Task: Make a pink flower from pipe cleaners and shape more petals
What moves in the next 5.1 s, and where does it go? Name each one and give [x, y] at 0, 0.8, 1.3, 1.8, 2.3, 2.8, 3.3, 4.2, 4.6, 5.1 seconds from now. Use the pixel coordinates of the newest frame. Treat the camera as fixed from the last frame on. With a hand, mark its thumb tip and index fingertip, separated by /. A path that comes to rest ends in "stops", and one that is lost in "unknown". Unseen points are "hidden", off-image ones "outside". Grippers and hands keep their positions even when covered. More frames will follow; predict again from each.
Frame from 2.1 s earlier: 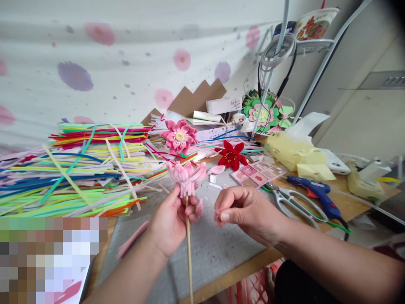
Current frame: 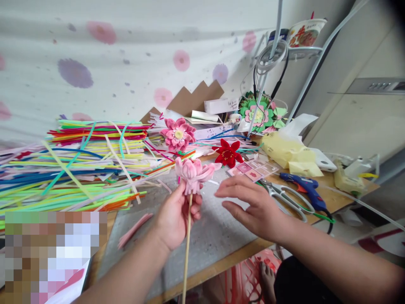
light pink pipe-cleaner flower on a wooden stick: [192, 177] [199, 182] [201, 182] [201, 179] [196, 176] [231, 149] [225, 155] [228, 156] [218, 159] [207, 166]
left hand: [187, 182]/[199, 188] [196, 186]/[203, 201] [197, 188]/[204, 202] [194, 185]/[209, 191] [194, 185]/[197, 201] [201, 188]/[197, 194] [197, 184]/[195, 205] [212, 199]/[213, 198] [219, 183]/[224, 194] [207, 181]/[213, 198]
right hand: [226, 203]/[217, 201] [217, 186]/[212, 191] [215, 184]/[209, 193] [221, 175]/[223, 159] [199, 207]/[201, 212] [228, 179]/[231, 184] [226, 182]/[230, 187] [227, 185]/[229, 192] [218, 190]/[218, 199] [232, 176]/[230, 157]

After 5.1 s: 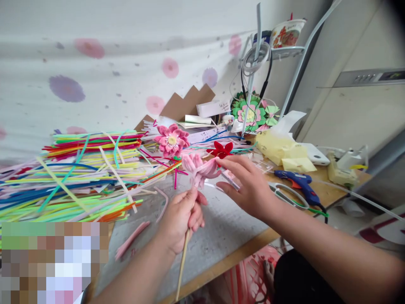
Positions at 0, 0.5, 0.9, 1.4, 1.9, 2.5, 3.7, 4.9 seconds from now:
light pink pipe-cleaner flower on a wooden stick: [197, 171] [195, 174] [193, 176] [196, 176] [185, 170] [197, 177] [196, 179] [192, 175]
pink pipe-cleaner petal with a loose strand: hidden [210, 173] [198, 198] [202, 205] [192, 244] [218, 224] stops
left hand: [198, 187]/[205, 203] [187, 183]/[202, 207] [191, 185]/[196, 203] [191, 185]/[195, 208] [180, 179]/[186, 199] [189, 186]/[198, 214] [191, 194]/[203, 224] [184, 188]/[202, 210]
right hand: [221, 181]/[217, 162] [214, 185]/[216, 185] [211, 206]/[209, 210] [215, 223]/[217, 227] [214, 270]/[211, 275] [215, 193]/[218, 184] [203, 192]/[202, 195] [209, 192]/[207, 200]

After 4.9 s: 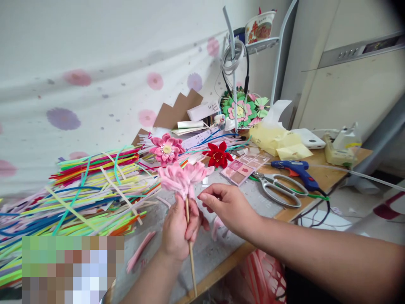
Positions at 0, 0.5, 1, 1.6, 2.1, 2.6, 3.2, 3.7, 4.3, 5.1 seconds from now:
light pink pipe-cleaner flower on a wooden stick: [184, 182] [181, 174] [190, 128] [167, 182] [163, 185] [166, 184] [184, 161] [161, 180] [161, 179] [162, 184]
left hand: [178, 195]/[196, 214] [189, 194]/[193, 194] [195, 196]/[198, 192] [161, 193]/[176, 190] [163, 196]/[166, 179] [157, 205]/[173, 187] [156, 195]/[160, 195] [161, 193]/[161, 187] [160, 188]/[169, 180] [157, 193]/[168, 190]
right hand: [202, 195]/[202, 203] [204, 234]/[199, 234] [212, 199]/[211, 203] [218, 212]/[221, 219] [209, 212]/[215, 220] [208, 216]/[208, 223] [216, 194]/[218, 198] [213, 201]/[214, 205] [210, 212]/[216, 219] [208, 226]/[213, 233]

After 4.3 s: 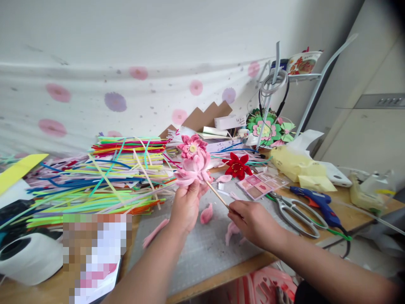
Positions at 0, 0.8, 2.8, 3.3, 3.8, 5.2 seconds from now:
light pink pipe-cleaner flower on a wooden stick: [195, 171] [196, 175] hidden [184, 154] [206, 153] [215, 182]
left hand: [199, 178]/[203, 174] [195, 182]/[201, 182] unknown
right hand: [231, 214]/[235, 222] [227, 226]/[231, 233] unknown

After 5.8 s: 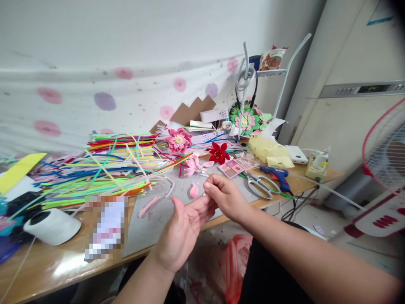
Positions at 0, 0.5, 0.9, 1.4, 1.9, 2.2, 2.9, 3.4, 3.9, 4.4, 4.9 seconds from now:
left hand: [176, 195]/[219, 193] [193, 205]/[232, 210] [183, 202]/[230, 209] [209, 214]/[239, 226] [207, 232]/[204, 234] [207, 222]/[210, 227] [212, 224]/[222, 222] [207, 221]/[202, 234] [207, 197]/[208, 189] [207, 196]/[205, 194] [208, 196]/[207, 194]
right hand: [205, 184]/[209, 193] [210, 214]/[214, 209] [225, 209]/[215, 209] [222, 229]/[220, 227] [240, 212]/[239, 216] [230, 222]/[225, 226] [215, 216]/[216, 219] [218, 213]/[213, 215] [219, 194]/[214, 195] [214, 188]/[212, 186] [210, 197]/[210, 195]

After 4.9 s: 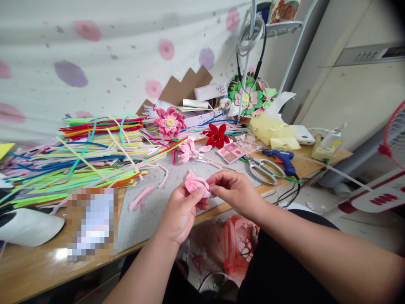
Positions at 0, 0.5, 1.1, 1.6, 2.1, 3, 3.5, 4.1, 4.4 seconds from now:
pink pipe-cleaner petal with a loose strand: [197, 185] [198, 193] [205, 193] [207, 207] [205, 205] [205, 201] [206, 209] [211, 210] [208, 211]
left hand: [205, 188]/[204, 184] [206, 198]/[206, 193] [205, 202]/[209, 199] [209, 197]/[210, 206] [206, 197]/[210, 206] [205, 198]/[208, 205] [205, 205]/[210, 213] [206, 211]/[207, 221] [212, 211]/[208, 221]
right hand: [208, 189]/[207, 186] [212, 198]/[210, 194] [212, 198]/[208, 179] [213, 193]/[215, 190] [214, 191]/[213, 194] [217, 197]/[217, 202] [210, 204]/[213, 203] [220, 209]/[213, 209] [221, 211]/[216, 212]

